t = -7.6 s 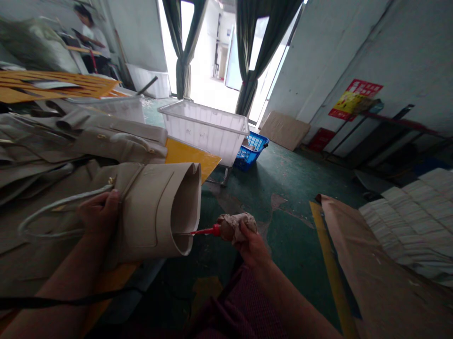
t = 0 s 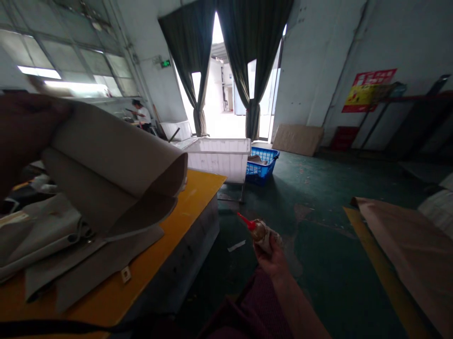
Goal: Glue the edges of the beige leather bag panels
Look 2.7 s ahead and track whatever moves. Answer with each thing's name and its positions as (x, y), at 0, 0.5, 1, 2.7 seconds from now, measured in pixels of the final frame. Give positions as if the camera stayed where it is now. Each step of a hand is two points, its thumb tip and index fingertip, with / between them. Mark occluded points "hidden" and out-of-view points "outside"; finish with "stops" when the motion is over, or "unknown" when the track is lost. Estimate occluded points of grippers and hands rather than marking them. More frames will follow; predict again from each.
rag-wrapped glue bottle with red nozzle: (260, 234) (252, 235) (230, 228) (226, 232)
folded beige leather bag panel: hidden (159, 233) hidden (154, 250)
right hand: (266, 231)/(266, 233) (258, 231)/(257, 232) (234, 223)/(239, 224) (228, 226)/(235, 225)

